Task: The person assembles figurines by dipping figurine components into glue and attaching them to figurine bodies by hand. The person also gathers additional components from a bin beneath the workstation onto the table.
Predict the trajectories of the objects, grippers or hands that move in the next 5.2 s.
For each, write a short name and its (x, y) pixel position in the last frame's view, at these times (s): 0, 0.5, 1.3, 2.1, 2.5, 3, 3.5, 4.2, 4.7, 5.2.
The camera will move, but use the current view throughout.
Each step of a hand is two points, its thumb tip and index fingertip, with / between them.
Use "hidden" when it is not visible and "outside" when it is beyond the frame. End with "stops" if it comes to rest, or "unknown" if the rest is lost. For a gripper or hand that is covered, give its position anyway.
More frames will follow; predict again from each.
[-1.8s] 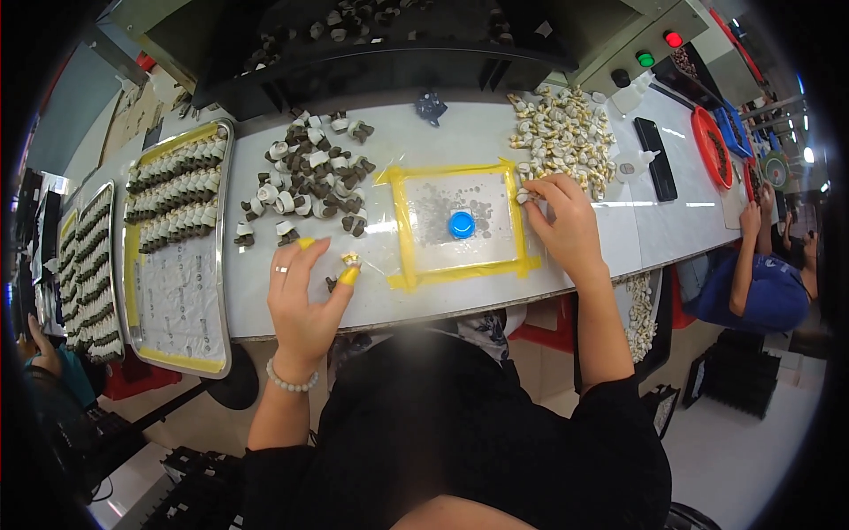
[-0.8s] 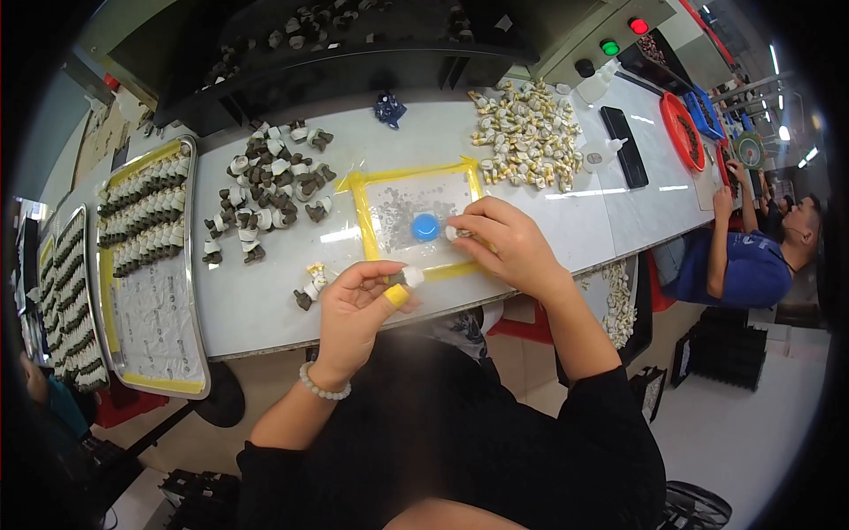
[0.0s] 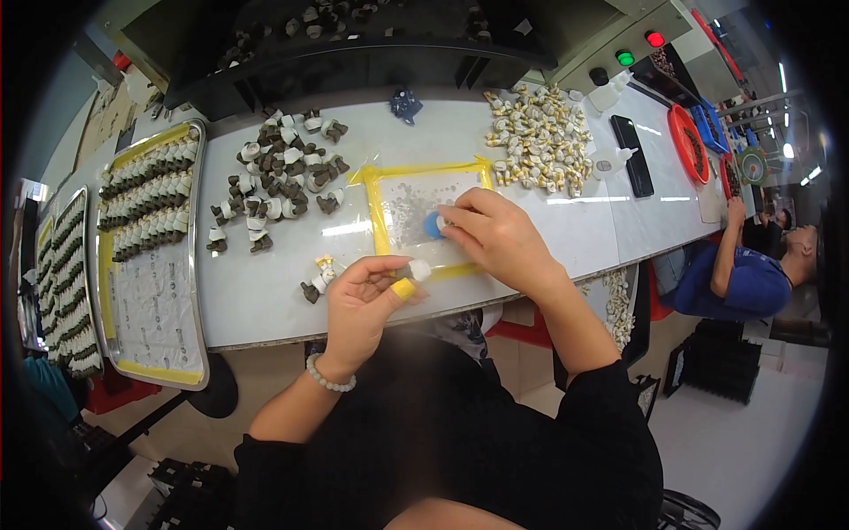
white and brown figurine body: (414, 270) (415, 269) (335, 260) (308, 278) stops
white and gold figurine top: (443, 224) (442, 257) (353, 246) (310, 255) stops
white and brown figurine body: (259, 235) (259, 235) (259, 235) (256, 239) (263, 254) (365, 274) (395, 267) (416, 273) stops
white and gold figurine top: hidden hidden hidden (487, 214) (470, 221) (442, 224) (451, 223) (445, 261) (444, 265) (449, 226)
left hand: (407, 281)/(404, 260) (403, 282)/(403, 259) (332, 282)/(323, 255) (270, 249)/(257, 231) (259, 256)/(259, 244) (341, 265)/(360, 255) (385, 278)/(384, 251) (403, 285)/(405, 260) (399, 291)/(399, 263) (399, 287)/(397, 262)
right hand: (452, 233)/(446, 214) (447, 266)/(438, 243) (490, 210)/(487, 197) (495, 229)/(489, 214) (478, 230)/(475, 210) (455, 232)/(445, 218) (460, 236)/(451, 214) (451, 272)/(437, 248) (452, 276)/(436, 253) (460, 240)/(450, 217)

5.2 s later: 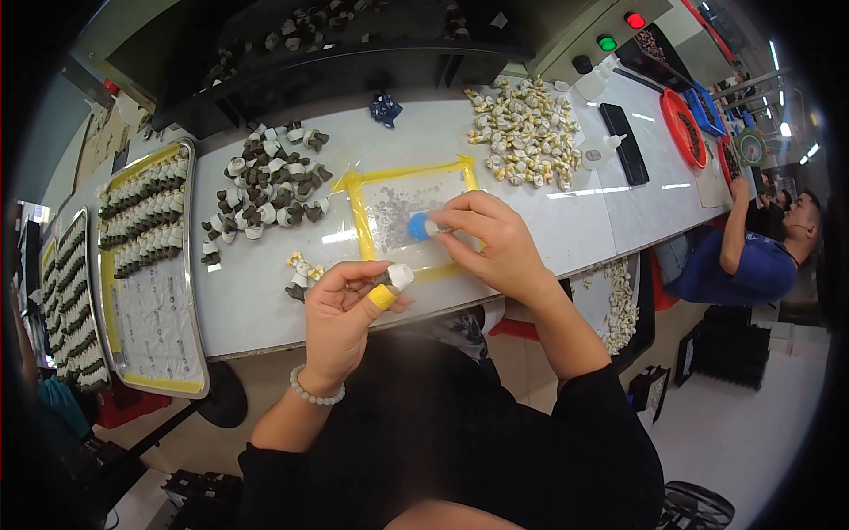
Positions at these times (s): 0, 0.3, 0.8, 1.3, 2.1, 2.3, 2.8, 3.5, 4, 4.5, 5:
assembled white, brown and gold figurine: (314, 276) (314, 276) (314, 276) (314, 276) (314, 276) (314, 276) (309, 296) (296, 286) (296, 276) stops
white and brown figurine body: (397, 277) (392, 277) (390, 276) (399, 271) (300, 277) (263, 283) (283, 279) (277, 279) (280, 282) (283, 282) (301, 291)
white and gold figurine top: (434, 227) (427, 224) (430, 222) (429, 255) (318, 261) (274, 266) (287, 254) (287, 252) (290, 251) (292, 253) (297, 255)
left hand: (386, 290)/(383, 265) (382, 290)/(378, 265) (382, 291)/(376, 266) (390, 286)/(389, 261) (305, 297)/(293, 273) (271, 300)/(261, 278) (300, 293)/(287, 262) (283, 296)/(283, 264) (298, 297)/(293, 268) (300, 300)/(298, 272) (329, 298)/(311, 267)
right hand: (446, 240)/(435, 218) (443, 234)/(429, 221) (444, 234)/(433, 218) (440, 266)/(427, 241) (402, 296)/(384, 262) (375, 304)/(355, 274) (348, 297)/(329, 278) (340, 288)/(316, 273) (337, 288)/(318, 275) (338, 284)/(329, 270) (354, 286)/(343, 269)

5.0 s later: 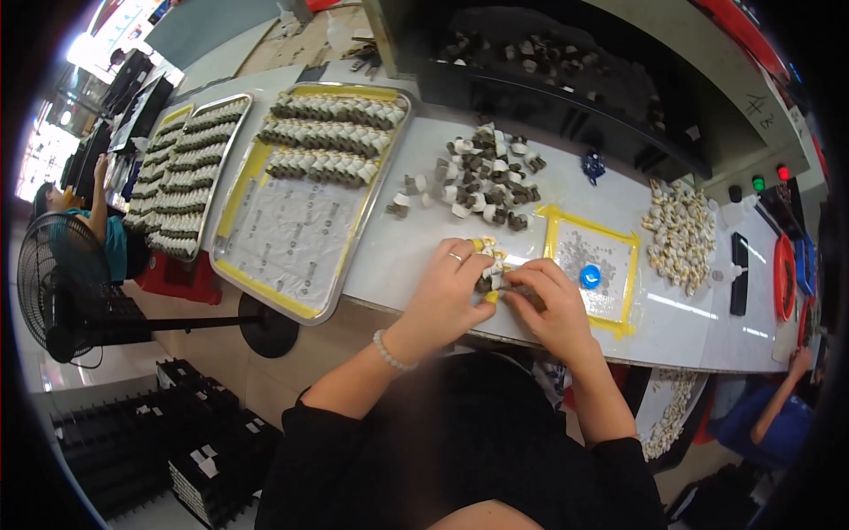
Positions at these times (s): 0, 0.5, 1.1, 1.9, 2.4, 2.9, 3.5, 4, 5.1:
assembled white, brown and gold figurine: (496, 270) (255, 179) hidden hidden hidden hidden hidden hidden hidden
white and brown figurine body: (487, 274) (246, 182) hidden hidden hidden hidden hidden hidden hidden
white and gold figurine top: (490, 249) (253, 170) hidden hidden hidden hidden hidden hidden hidden
white and brown figurine body: (479, 278) (240, 184) hidden hidden hidden hidden hidden hidden hidden
white and gold figurine top: (479, 246) (247, 168) hidden hidden hidden hidden hidden hidden hidden
translucent white glue bottle: (723, 274) (723, 274) (723, 274) (723, 274) (723, 274) (684, 307) (627, 295) (624, 292) (705, 309)
left hand: (487, 296)/(491, 263) (261, 189)/(246, 172) (259, 167)/(254, 153) (231, 170)/(224, 153) (401, 263)/(411, 236) (486, 287)/(493, 267) (491, 295)/(500, 276) stops
right hand: (512, 296)/(514, 278) (519, 308)/(516, 287) (519, 306)/(518, 288) (633, 290)/(639, 277) (712, 270)/(728, 265) (678, 305)/(676, 289) (616, 309)/(631, 294) (621, 307)/(640, 294) (694, 311)/(698, 298)

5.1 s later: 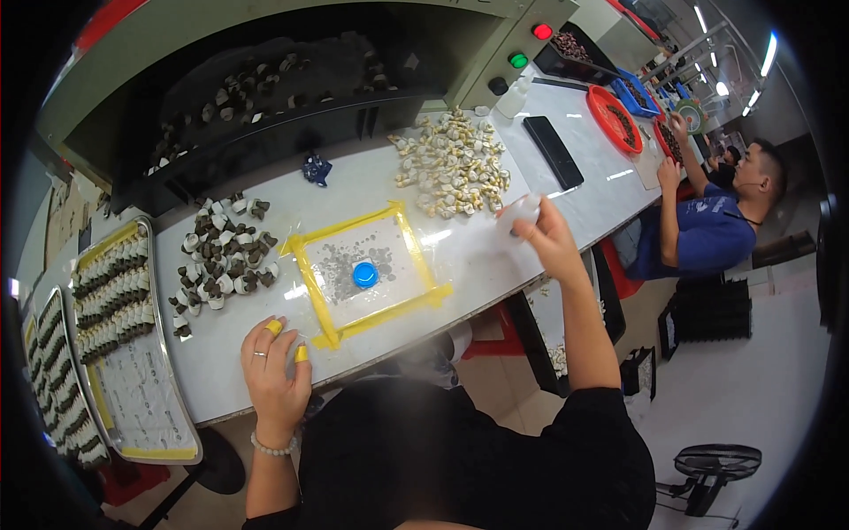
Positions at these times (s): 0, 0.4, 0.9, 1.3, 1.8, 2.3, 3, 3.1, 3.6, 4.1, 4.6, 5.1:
translucent white glue bottle: (521, 215) (542, 173) stops
white and brown figurine body: (268, 276) (268, 276) (268, 276) (276, 286) (327, 316) (340, 309) (342, 310) (344, 310) (345, 310) (349, 316) (271, 341) (269, 344)
white and gold figurine top: hidden hidden (492, 202) (427, 254) (395, 271) (405, 264) (375, 272) (377, 271) (374, 277) (362, 308) (278, 327) (276, 328)
white and brown figurine body: hidden hidden hidden hidden (249, 278) (249, 278) (249, 278) (249, 278) (249, 278) (249, 278) (249, 278) (282, 294)
white and gold figurine top: hidden hidden hidden hidden hidden hidden hidden hidden hidden hidden (429, 220) (419, 242)
left hand: (297, 354)/(294, 337) (289, 352)/(284, 330) (271, 303)/(259, 268) (278, 303)/(269, 278) (326, 325)/(324, 305) (332, 319)/(328, 300) (337, 322)/(331, 303) (338, 322)/(331, 302) (338, 323)/(333, 302) (340, 324)/(336, 308) (277, 359)/(266, 340) (264, 301)/(255, 272)
right hand: (512, 223)/(511, 207) (534, 168)/(542, 164) (485, 211)/(491, 197) (425, 263)/(418, 249) (404, 280)/(401, 270) (414, 272)/(406, 255) (385, 276)/(374, 263) (385, 276)/(374, 263) (384, 285)/(372, 266) (375, 317)/(357, 299) (436, 237)/(433, 219) (428, 250)/(416, 230)

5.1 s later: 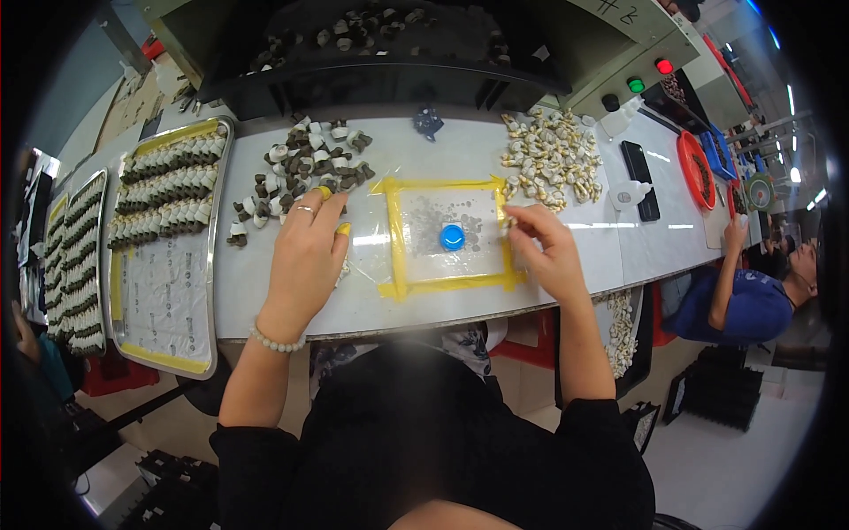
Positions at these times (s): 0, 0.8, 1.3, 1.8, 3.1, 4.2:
white and brown figurine body: (365, 229) (422, 274) (428, 278) (434, 267) (319, 275) (327, 277)
white and gold figurine top: (509, 223) (492, 245) (456, 234) (459, 252) (324, 258) (335, 257)
white and gold figurine top: hidden hidden hidden hidden (523, 228) (475, 233)
left hand: (338, 232)/(339, 200) (401, 272)/(421, 250) (418, 286)/(417, 264) (420, 277)/(417, 257) (319, 299)/(312, 270) (295, 251)/(302, 213)
right hand: (516, 233)/(510, 210) (497, 253)/(492, 235) (466, 244)/(458, 229) (466, 263)/(457, 239) (524, 236)/(530, 218) (481, 242)/(475, 224)

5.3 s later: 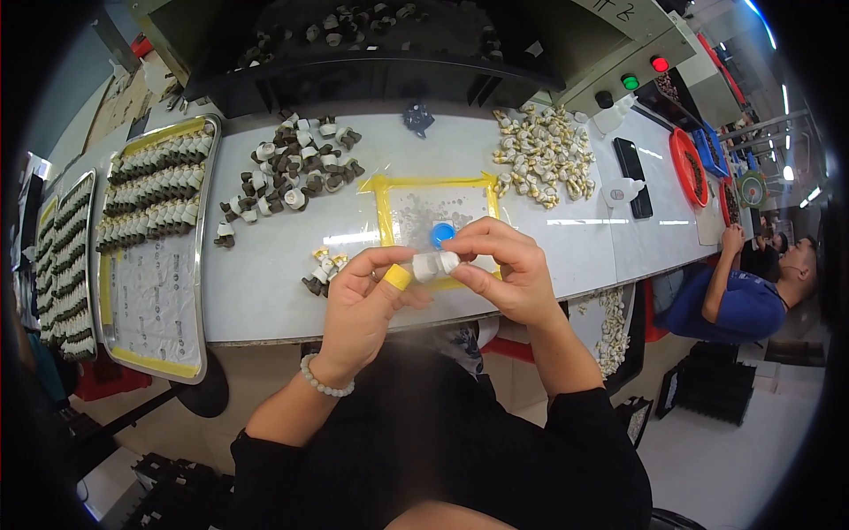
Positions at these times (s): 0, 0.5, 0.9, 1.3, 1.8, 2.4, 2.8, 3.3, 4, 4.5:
white and brown figurine body: (421, 268) (431, 269) (292, 249) (302, 275) stops
white and gold figurine top: (447, 262) (444, 268) (305, 236) (304, 254) stops
white and brown figurine body: (265, 205) (265, 205) (265, 205) (265, 205) (260, 219) (294, 252) (375, 293) (362, 289) (428, 277) (429, 279)
white and gold figurine top: hidden hidden hidden (503, 180) (485, 230) (487, 221) (453, 235) (452, 232) (455, 264) (453, 269)
left hand: (402, 274)/(411, 253) (414, 283)/(418, 259) (284, 264)/(280, 244) (297, 291)/(293, 266) (254, 245)/(257, 215) (294, 272)/(281, 243) (363, 312)/(361, 280) (358, 302)/(365, 278) (407, 279)/(417, 262) (410, 280)/(417, 261)
right hand: (452, 271)/(445, 245) (448, 280)/(440, 254) (504, 204)/(504, 192) (506, 191)/(507, 177) (496, 240)/(490, 224) (493, 232)/(491, 214) (463, 242)/(452, 224) (464, 241)/(450, 219) (461, 277)/(446, 249) (459, 282)/(447, 252)

